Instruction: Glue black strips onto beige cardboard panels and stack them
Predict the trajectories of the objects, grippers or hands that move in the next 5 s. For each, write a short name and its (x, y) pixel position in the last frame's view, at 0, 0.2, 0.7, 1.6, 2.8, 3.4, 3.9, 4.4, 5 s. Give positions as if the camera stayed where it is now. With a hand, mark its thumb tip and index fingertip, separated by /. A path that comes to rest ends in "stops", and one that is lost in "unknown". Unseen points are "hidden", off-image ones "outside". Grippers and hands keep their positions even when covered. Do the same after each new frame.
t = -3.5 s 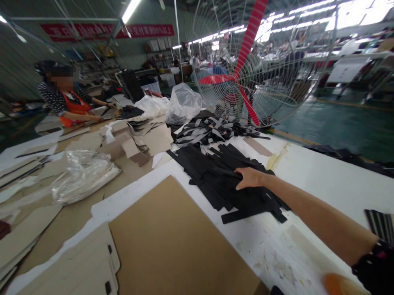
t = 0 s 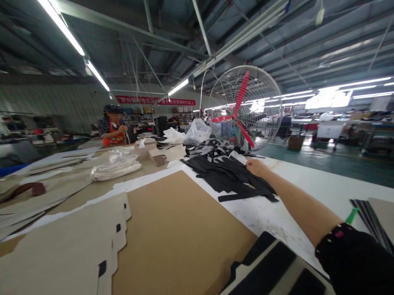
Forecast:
beige cardboard panel: (62, 280) (62, 280) (62, 280) (62, 280) outside hidden hidden hidden hidden
right hand: (246, 166)/(245, 166) (237, 176)/(238, 171) (240, 169)/(240, 168) unknown

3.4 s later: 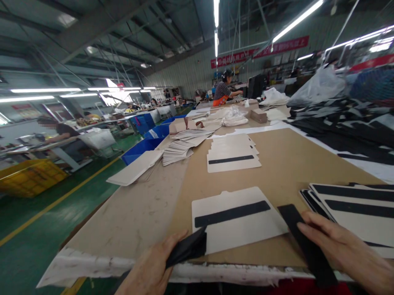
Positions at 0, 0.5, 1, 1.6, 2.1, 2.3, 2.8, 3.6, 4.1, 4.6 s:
bundle of black strips: (179, 252) (161, 245) (162, 242) (164, 244) (166, 241) (166, 241) (169, 237) (173, 234) (166, 236) (170, 234)
black strip: (308, 246) (272, 208) (238, 200) (226, 200) (227, 194) (227, 195) stops
left hand: (171, 263)/(189, 231) (175, 249)/(186, 240) (195, 234)/(202, 217) (194, 234)/(201, 219) (194, 233)/(202, 219) (191, 235)/(201, 219) (188, 237)/(200, 218) (187, 236)/(200, 217) (191, 231)/(203, 207) (198, 218)/(207, 201)
right hand: (296, 229)/(295, 231) (236, 189)/(236, 192) (206, 199)/(208, 198) (205, 203)/(207, 201) (231, 196)/(226, 190) (254, 189)/(251, 186) (257, 191)/(258, 185) (257, 190)/(257, 184) (258, 189)/(254, 191) (252, 199)/(233, 193)

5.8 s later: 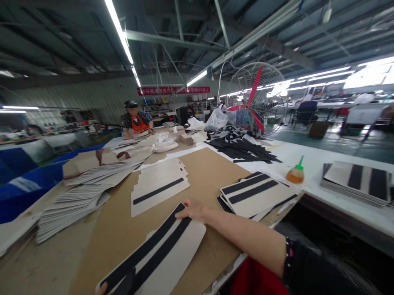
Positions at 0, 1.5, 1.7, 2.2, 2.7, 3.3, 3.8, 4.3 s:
bundle of black strips: hidden hidden (98, 248) outside outside outside outside hidden
beige cardboard panel: (159, 258) (232, 204) stops
beige cardboard panel: (159, 193) (159, 193) (160, 193) (157, 218) (146, 282) stops
black strip: hidden hidden hidden hidden hidden hidden outside (188, 241)
right hand: (177, 220)/(178, 212) (207, 202)/(206, 191) (185, 193)/(184, 187) (184, 222)/(187, 216) (171, 282)/(170, 291) outside (135, 294)/outside (151, 214)/(160, 217)

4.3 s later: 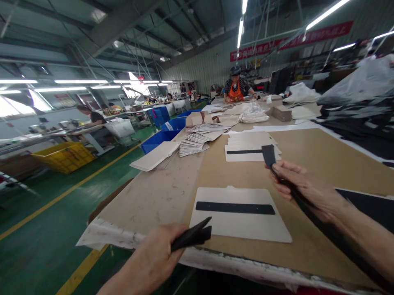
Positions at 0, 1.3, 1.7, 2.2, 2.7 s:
bundle of black strips: hidden (169, 221) (171, 220) (174, 217) (183, 216)
black strip: (311, 213) (223, 190) (228, 184) (230, 186) (231, 187)
right hand: (269, 167)/(271, 174) (209, 191)/(208, 191) (239, 189)/(231, 183) (261, 189)/(263, 188) (262, 189)/(263, 188)

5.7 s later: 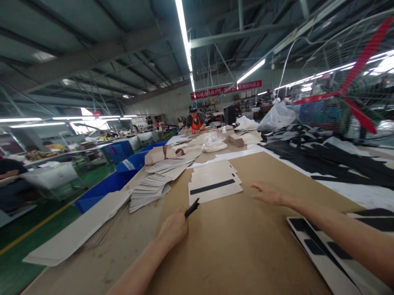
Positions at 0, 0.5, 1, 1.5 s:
bundle of black strips: (182, 218) (186, 224) outside outside
beige cardboard panel: (214, 188) (213, 204) outside outside
left hand: (184, 218)/(188, 213) (185, 229)/(191, 218) outside outside
right hand: (253, 194)/(249, 188) (238, 214)/(240, 216) outside outside

